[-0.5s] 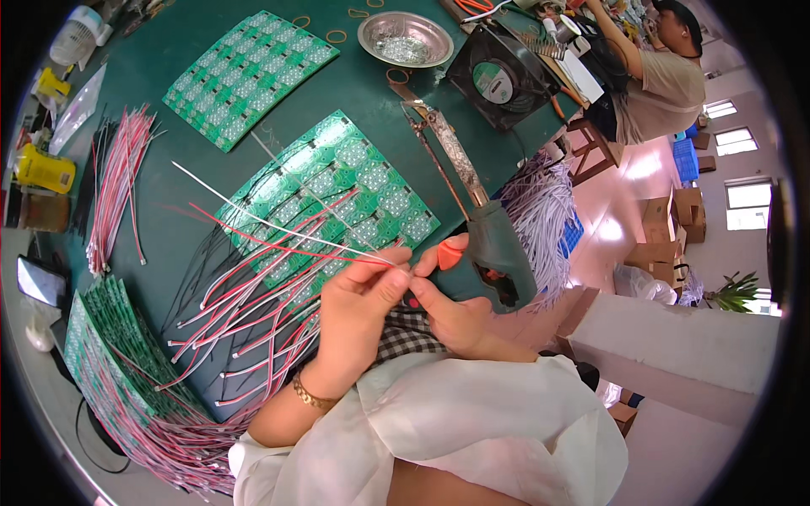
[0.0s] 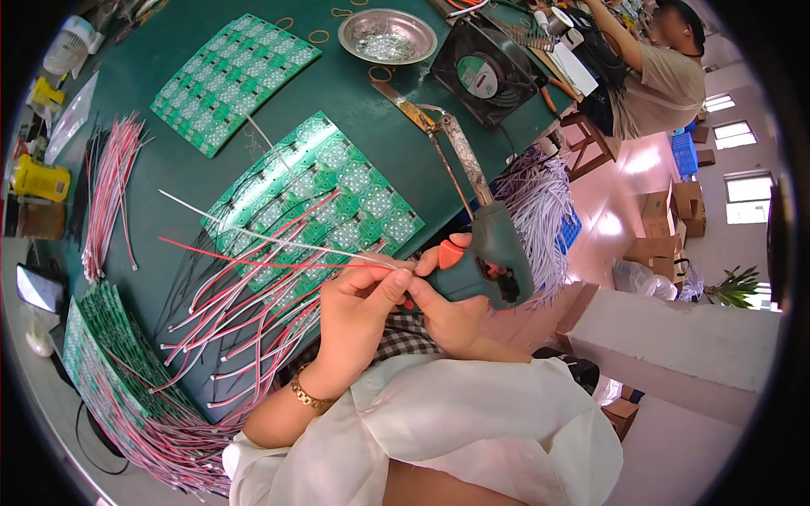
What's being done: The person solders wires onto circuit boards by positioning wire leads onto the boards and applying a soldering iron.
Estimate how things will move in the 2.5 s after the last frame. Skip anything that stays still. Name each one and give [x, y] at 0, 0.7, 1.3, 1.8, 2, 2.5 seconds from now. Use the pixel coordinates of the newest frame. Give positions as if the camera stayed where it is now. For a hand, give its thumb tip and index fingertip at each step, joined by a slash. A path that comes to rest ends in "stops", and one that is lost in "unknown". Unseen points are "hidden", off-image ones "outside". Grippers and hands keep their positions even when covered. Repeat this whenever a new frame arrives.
green soldering gun with orange trigger: [492, 223] [506, 252] [484, 256] [486, 252] [493, 261] [481, 294]
red and white wire pair: [291, 253] [328, 246] [325, 237] [323, 230] [324, 228] [332, 239]
left hand: [403, 274]/[409, 276] [232, 224]/[250, 216] [75, 383]/[96, 350] [344, 222]/[337, 218] [342, 221]/[336, 218] [345, 232]/[340, 233]
right hand: [410, 283]/[450, 235] [429, 294]/[478, 247] [429, 302]/[447, 264] [444, 305]/[460, 260] [453, 312]/[462, 270] [461, 331]/[456, 323]

